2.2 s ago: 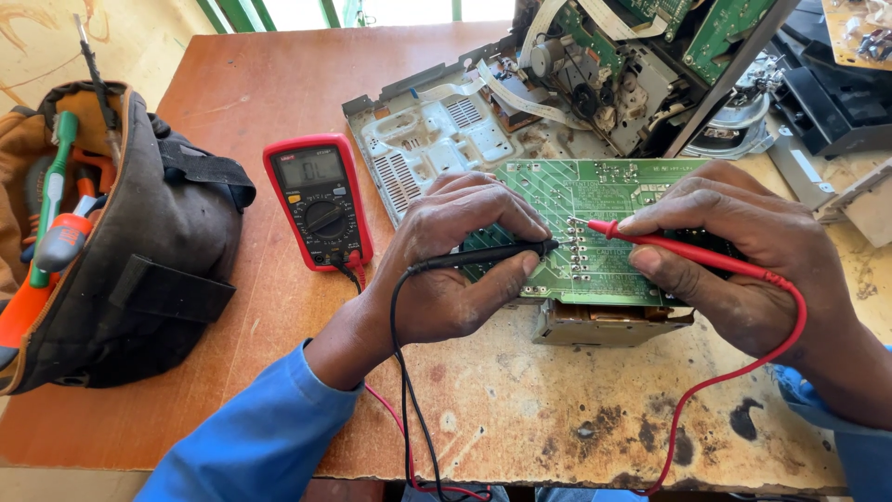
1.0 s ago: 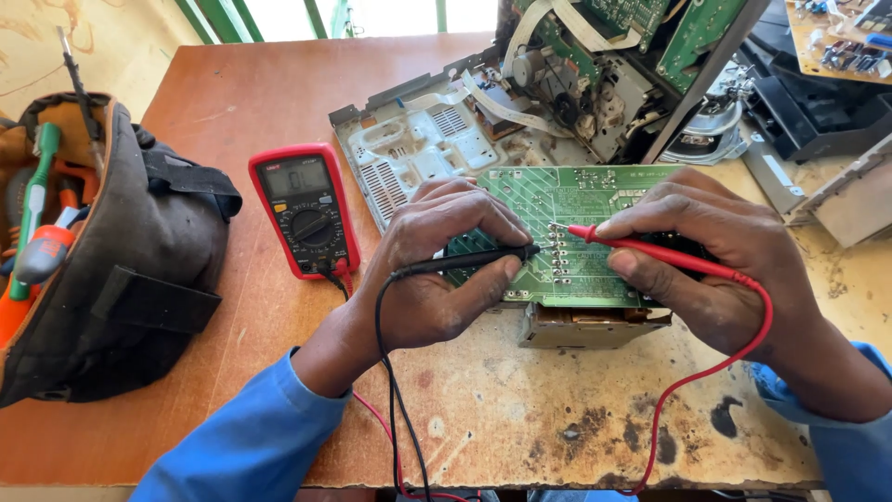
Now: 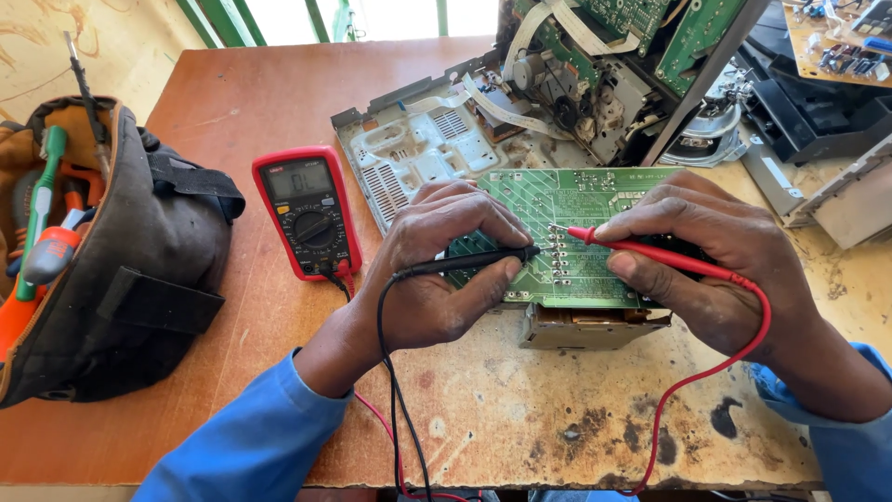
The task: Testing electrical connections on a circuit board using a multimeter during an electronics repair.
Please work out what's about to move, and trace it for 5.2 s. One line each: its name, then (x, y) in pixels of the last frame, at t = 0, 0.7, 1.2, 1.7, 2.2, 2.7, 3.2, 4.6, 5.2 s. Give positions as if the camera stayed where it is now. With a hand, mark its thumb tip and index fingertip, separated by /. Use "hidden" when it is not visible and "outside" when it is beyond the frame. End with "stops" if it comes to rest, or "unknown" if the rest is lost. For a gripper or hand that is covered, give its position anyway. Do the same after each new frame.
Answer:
red multimeter probe: (655, 254) (673, 259) (677, 270) (679, 270) (676, 271) (676, 276) (686, 247) (683, 266) (691, 269)
black multimeter probe: (467, 261) (464, 290) (463, 293) (467, 292) (469, 284) (479, 280) (467, 279) (471, 286) (459, 265)
left hand: (524, 264)/(523, 252) (524, 294)/(521, 291) (517, 295)/(522, 290) (513, 297)/(523, 278) (529, 292)/(524, 286) (532, 303)/(544, 278) (522, 285)/(515, 273) (534, 291)/(519, 287) (515, 268)/(502, 265)
right hand: (611, 261)/(599, 236) (630, 260)/(615, 240) (626, 278)/(616, 265) (631, 283)/(617, 265) (628, 285)/(615, 271) (613, 301)/(609, 270) (632, 265)/(626, 239) (623, 285)/(600, 260) (633, 286)/(611, 263)

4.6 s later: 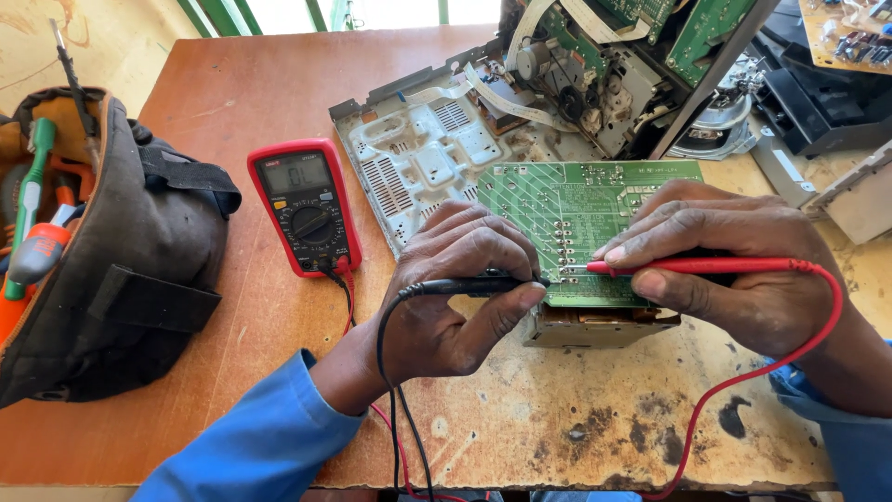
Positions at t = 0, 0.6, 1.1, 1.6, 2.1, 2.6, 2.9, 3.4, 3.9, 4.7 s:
red multimeter probe: (697, 265) (706, 268) (699, 276) (698, 276) (699, 276) (708, 246) (627, 162) (613, 157) (615, 162) (611, 169)
black multimeter probe: (477, 286) (464, 264) (472, 268) (471, 272) (471, 272) (472, 276) (469, 279) (430, 204) stops
left hand: (543, 292)/(526, 287) (522, 267)/(509, 264) (533, 275)/(522, 267) (532, 281)/(519, 271) (532, 281)/(519, 271) (533, 288)/(522, 275) (531, 286)/(520, 276) (478, 192)/(480, 161) (482, 192)/(488, 167) (481, 191)/(493, 170)
right hand: (634, 284)/(609, 258) (645, 285)/(621, 261) (637, 298)/(609, 273) (636, 295)/(609, 272) (635, 295)/(608, 272) (646, 265)/(623, 236) (582, 182)/(565, 162) (564, 177)/(549, 160) (564, 181)/(548, 164) (563, 188)/(549, 166)

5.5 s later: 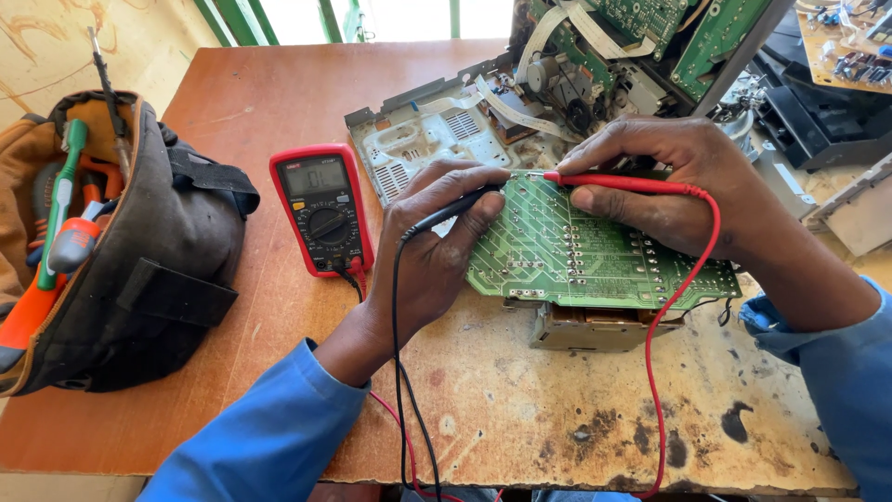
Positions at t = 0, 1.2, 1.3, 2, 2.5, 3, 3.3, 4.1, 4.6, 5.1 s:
red multimeter probe: (622, 183) (619, 187) (620, 187) (619, 188) (620, 188) (630, 166) (721, 125) (813, 164) (807, 159) (817, 162)
black multimeter probe: (450, 211) (447, 207) (447, 206) (443, 201) (444, 199) (443, 200) (446, 202) (584, 202) (568, 206) (568, 202)
left hand: (498, 196)/(510, 176) (499, 194)/(511, 179) (498, 197)/(510, 178) (495, 195)/(509, 176) (496, 195)/(510, 178) (496, 193)/(508, 176) (501, 194)/(511, 174) (642, 223)/(647, 202) (627, 227)/(633, 207) (624, 222)/(633, 197)
right hand: (572, 201)/(559, 176) (571, 210)/(557, 183) (572, 211)/(558, 183) (573, 211)/(560, 182) (573, 211)/(560, 182) (583, 182)/(571, 162) (671, 131)/(648, 121) (762, 157)/(722, 168) (755, 147)/(733, 164) (752, 159)/(736, 169)

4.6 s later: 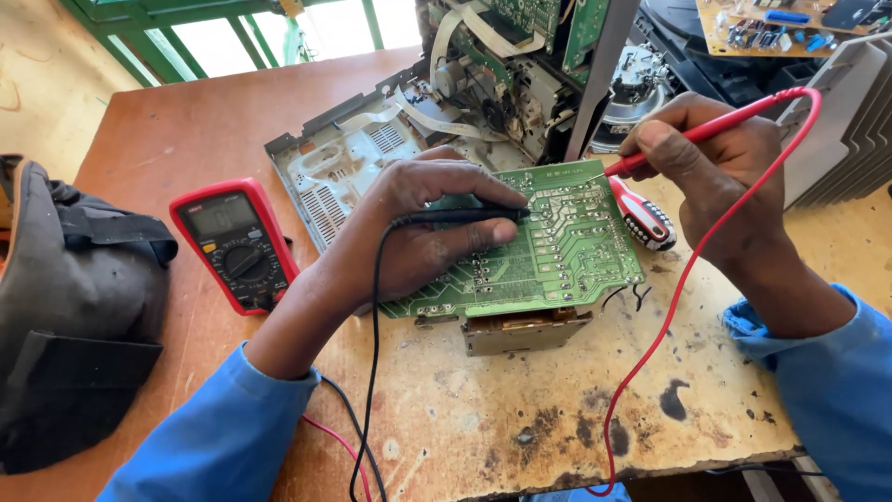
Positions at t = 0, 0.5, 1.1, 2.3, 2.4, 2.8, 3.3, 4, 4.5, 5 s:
red multimeter probe: (693, 135) (704, 137) (704, 138) (699, 146) (686, 157) (673, 179) (674, 179) (682, 183) stops
black multimeter probe: (460, 216) (460, 211) (462, 217) (470, 214) (471, 212) (484, 200) (487, 201) (486, 204) stops
left hand: (518, 230)/(525, 207) (514, 225)/(524, 198) (517, 232)/(529, 204) (513, 222)/(535, 189) (517, 218)/(536, 181) (538, 213)/(540, 185) (538, 211)/(548, 187) (539, 216)/(548, 199) stops
right hand: (643, 130)/(630, 148) (646, 141)/(635, 152) (646, 142)/(644, 158) (637, 144)/(636, 155) (622, 156)/(623, 167) (617, 170)/(614, 187) (616, 166)/(613, 185) (623, 171)/(622, 192) stops

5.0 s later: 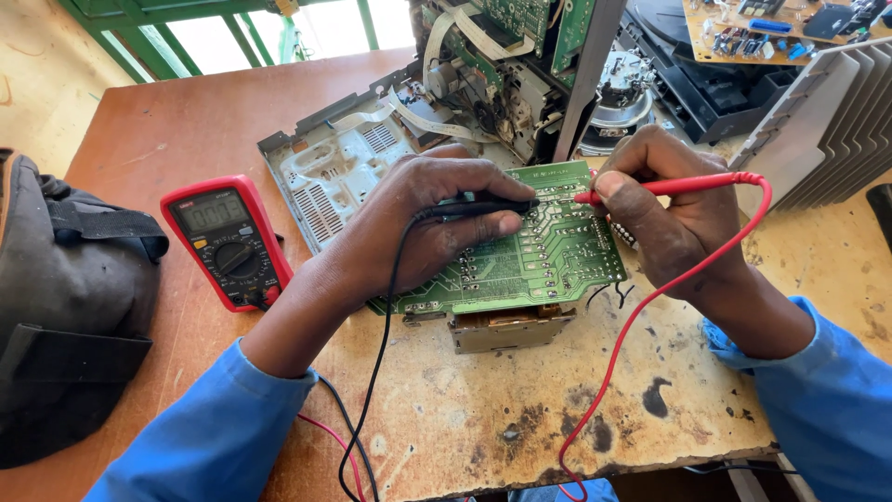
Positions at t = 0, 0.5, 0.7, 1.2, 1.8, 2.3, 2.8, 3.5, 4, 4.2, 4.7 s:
red multimeter probe: (663, 188) (663, 188) (663, 188) (673, 192) (670, 202) (670, 203) (682, 209) stops
left hand: (524, 222)/(535, 202) (524, 224)/(535, 202) (523, 225)/(533, 201) (524, 217)/(530, 198) (523, 226)/(531, 209) (521, 227)/(533, 208) (524, 244)/(536, 225) (526, 244)/(541, 222) stops
right hand: (607, 174)/(606, 197) (606, 173)/(609, 197) (606, 173)/(608, 198) (613, 173)/(615, 198) (608, 186)/(606, 209) (609, 186)/(609, 211) (615, 193)/(616, 216) stops

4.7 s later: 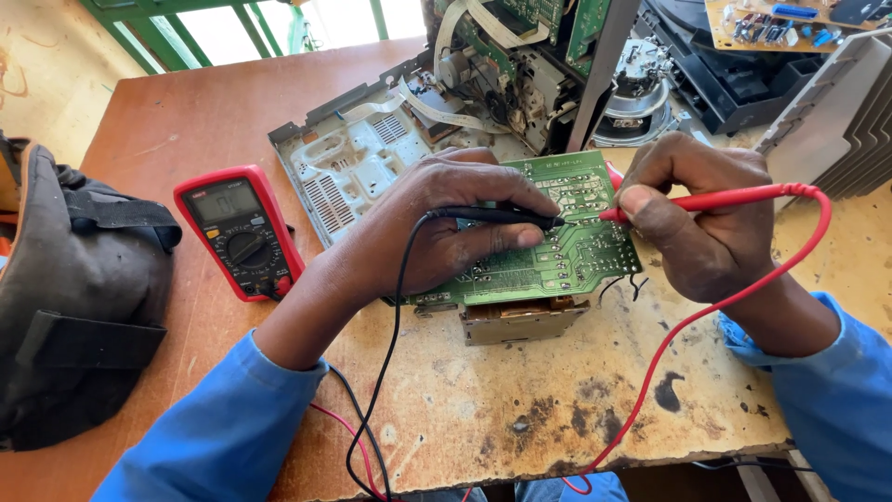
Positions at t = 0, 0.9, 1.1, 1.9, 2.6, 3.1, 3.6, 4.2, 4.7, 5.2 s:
red multimeter probe: (700, 202) (722, 188) (722, 185) (714, 180) (716, 175) (705, 172) stops
black multimeter probe: (492, 215) (512, 221) (511, 220) (509, 218) (508, 213) stops
left hand: (541, 239)/(557, 214) (550, 243)/(581, 216) (549, 244)/(580, 214) (548, 234)/(582, 206) (547, 229)/(579, 203) (544, 217)/(576, 192) stops
right hand: (629, 187)/(628, 210) (647, 176)/(650, 205) (648, 174)/(655, 205) (645, 163)/(643, 191) (647, 160)/(647, 185) (642, 153)/(646, 180) stops

